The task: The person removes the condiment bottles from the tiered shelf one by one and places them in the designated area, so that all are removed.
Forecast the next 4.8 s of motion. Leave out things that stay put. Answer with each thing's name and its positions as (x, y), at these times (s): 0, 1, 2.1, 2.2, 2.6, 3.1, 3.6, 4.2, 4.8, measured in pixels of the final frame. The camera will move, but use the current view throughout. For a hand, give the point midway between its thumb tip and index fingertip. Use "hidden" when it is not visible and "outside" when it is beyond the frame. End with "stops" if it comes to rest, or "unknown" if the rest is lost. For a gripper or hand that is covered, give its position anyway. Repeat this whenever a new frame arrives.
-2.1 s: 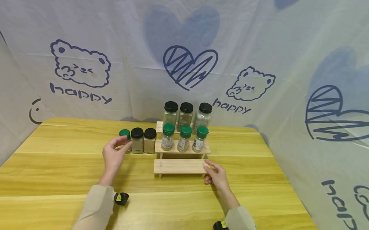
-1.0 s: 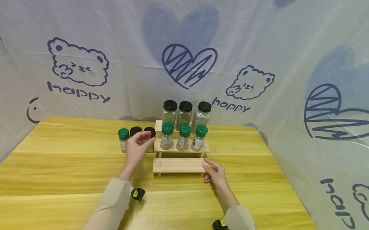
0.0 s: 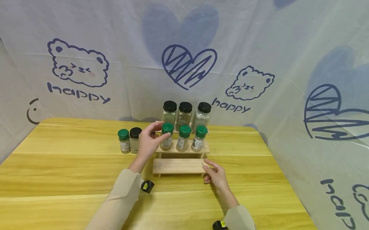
green-capped spice bottle: (167, 137) (166, 137) (157, 138) (156, 138) (150, 139) (147, 140) (147, 144) (147, 148) (148, 150)
left hand: (167, 127) (168, 127) (157, 129) (156, 128) (151, 129) (147, 131) (147, 135) (148, 140) (149, 142)

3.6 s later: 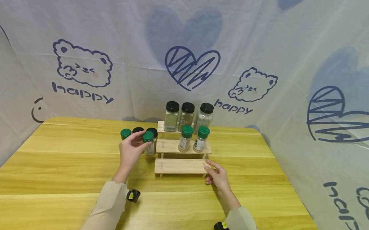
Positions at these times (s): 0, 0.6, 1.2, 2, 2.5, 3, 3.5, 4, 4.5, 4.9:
left hand: (150, 135) (150, 140) (151, 142) (151, 141) (150, 142) (151, 143) (156, 143) (165, 142) (171, 139) (176, 136)

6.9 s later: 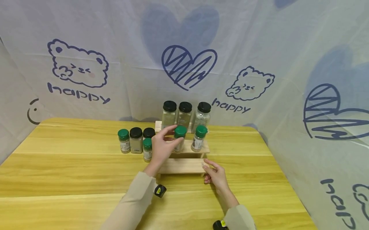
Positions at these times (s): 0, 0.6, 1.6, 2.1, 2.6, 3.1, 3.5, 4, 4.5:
green-capped spice bottle: (179, 139) (171, 144) (160, 149) (150, 151) (139, 151) stops
left hand: (180, 131) (171, 134) (159, 139) (149, 143) (139, 143) stops

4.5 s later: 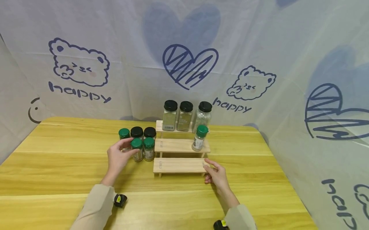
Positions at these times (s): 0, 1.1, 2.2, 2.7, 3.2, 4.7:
left hand: (138, 142) (136, 141) (147, 144) (155, 142) (164, 140) (195, 133)

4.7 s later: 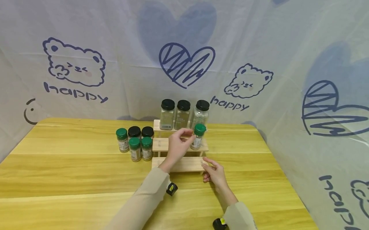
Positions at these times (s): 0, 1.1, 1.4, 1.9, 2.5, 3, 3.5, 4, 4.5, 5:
green-capped spice bottle: (198, 137) (198, 137) (198, 137) (197, 138) (191, 140) (187, 141) (181, 144) (177, 145) (169, 148) (161, 151)
left hand: (193, 132) (199, 128) (199, 128) (198, 129) (191, 131) (186, 133) (182, 135) (178, 137) (169, 140) (160, 143)

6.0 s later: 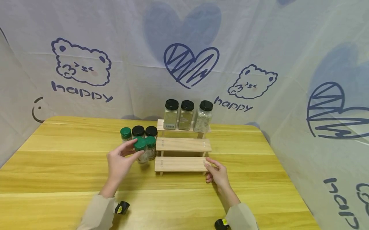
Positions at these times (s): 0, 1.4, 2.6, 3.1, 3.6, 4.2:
green-capped spice bottle: (142, 153) (126, 148) stops
left hand: (142, 144) (128, 141) (126, 139) (125, 139) (134, 141) (143, 141)

